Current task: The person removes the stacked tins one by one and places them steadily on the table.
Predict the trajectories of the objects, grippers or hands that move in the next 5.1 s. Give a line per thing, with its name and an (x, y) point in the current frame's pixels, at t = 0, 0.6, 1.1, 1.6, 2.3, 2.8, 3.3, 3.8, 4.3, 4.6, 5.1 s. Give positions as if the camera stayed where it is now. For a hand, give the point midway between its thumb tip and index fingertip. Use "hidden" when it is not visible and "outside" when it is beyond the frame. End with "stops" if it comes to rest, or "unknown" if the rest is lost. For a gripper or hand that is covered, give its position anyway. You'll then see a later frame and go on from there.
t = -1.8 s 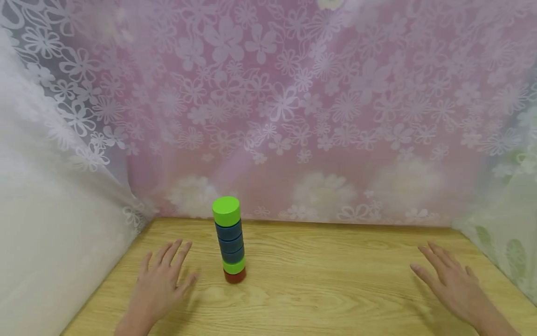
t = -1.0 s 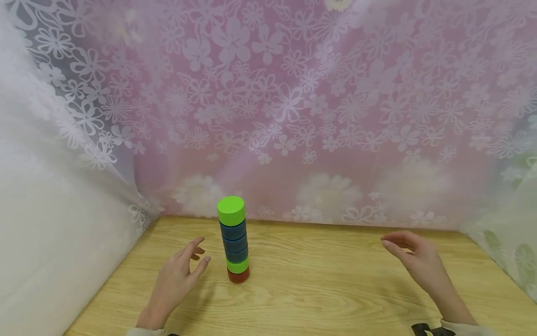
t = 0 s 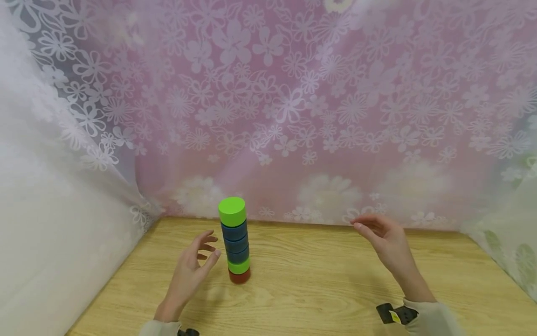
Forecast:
left hand: (223, 240) (228, 236) (231, 231) (236, 230) (239, 231) (239, 230) stops
right hand: (359, 223) (342, 220) (331, 218) (317, 216) (294, 215) (273, 214) (259, 211) (249, 211) (239, 211) stops

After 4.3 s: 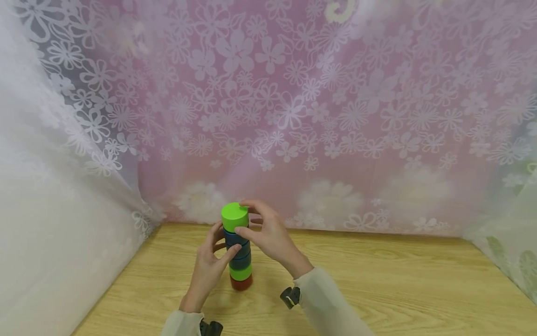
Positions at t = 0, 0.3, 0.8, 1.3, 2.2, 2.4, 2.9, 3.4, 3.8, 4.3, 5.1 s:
green round tin: (235, 217) (235, 217) (238, 215) (247, 214) (264, 218) (268, 220) (276, 228) (281, 237) (283, 243) (285, 248) (289, 253)
right hand: (241, 216) (238, 216) (240, 217) (249, 216) (267, 220) (271, 222) (279, 231) (285, 240) (289, 247) (290, 253) (295, 259)

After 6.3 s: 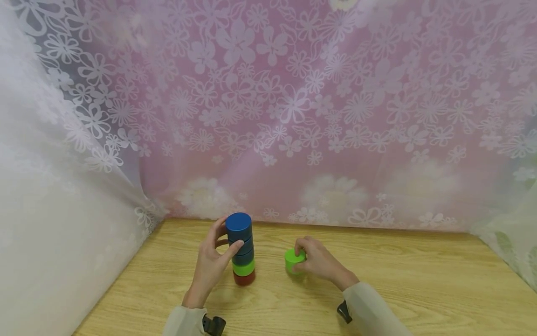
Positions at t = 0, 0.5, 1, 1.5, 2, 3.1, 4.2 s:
left hand: (242, 229) (242, 229) (242, 229) (244, 231) (246, 236) stops
right hand: (301, 263) (300, 267) (298, 259) (289, 234) (277, 224) (254, 221) (243, 226)

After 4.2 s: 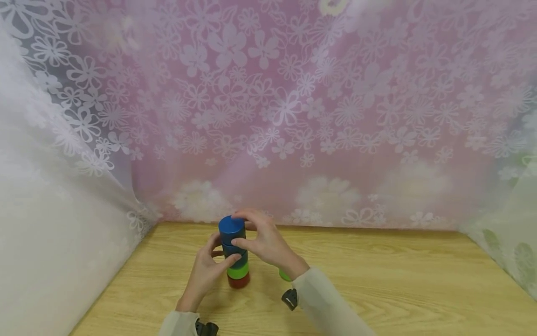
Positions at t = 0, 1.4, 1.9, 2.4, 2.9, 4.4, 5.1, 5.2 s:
blue round tin: (232, 230) (236, 228) (243, 229) (251, 228) (259, 231) (293, 240) (301, 245) (302, 246)
right hand: (237, 228) (239, 231) (245, 231) (254, 230) (262, 234) (296, 244) (305, 249) (306, 250)

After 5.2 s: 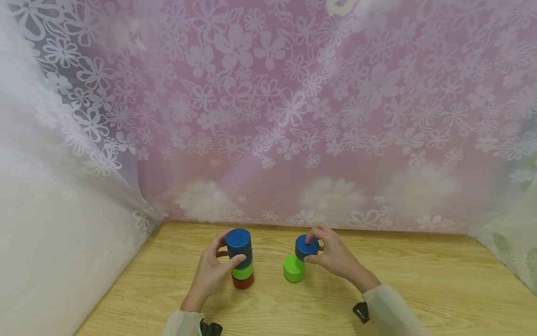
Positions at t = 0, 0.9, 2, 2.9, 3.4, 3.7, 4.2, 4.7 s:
blue round tin: (307, 247) (315, 263) (314, 270) stops
left hand: (246, 241) (245, 241) (246, 240) (243, 252) (246, 253) stops
right hand: (311, 252) (320, 267) (318, 271) (271, 236) (253, 236) (248, 239) (244, 242) (246, 244)

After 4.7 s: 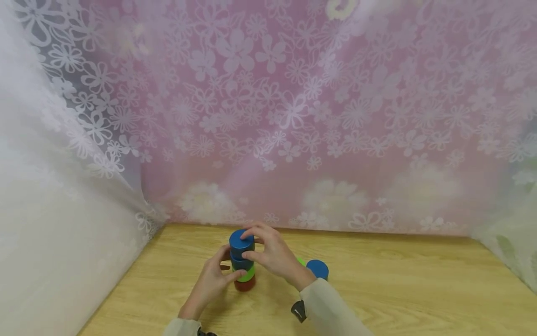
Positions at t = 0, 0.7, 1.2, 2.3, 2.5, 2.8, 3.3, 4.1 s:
blue round tin: (242, 244) (264, 239) (272, 240) (289, 245) (292, 247) (296, 247) (303, 249) (314, 251)
right hand: (247, 246) (268, 242) (277, 244) (293, 249) (295, 250) (300, 251) (307, 252) (318, 254)

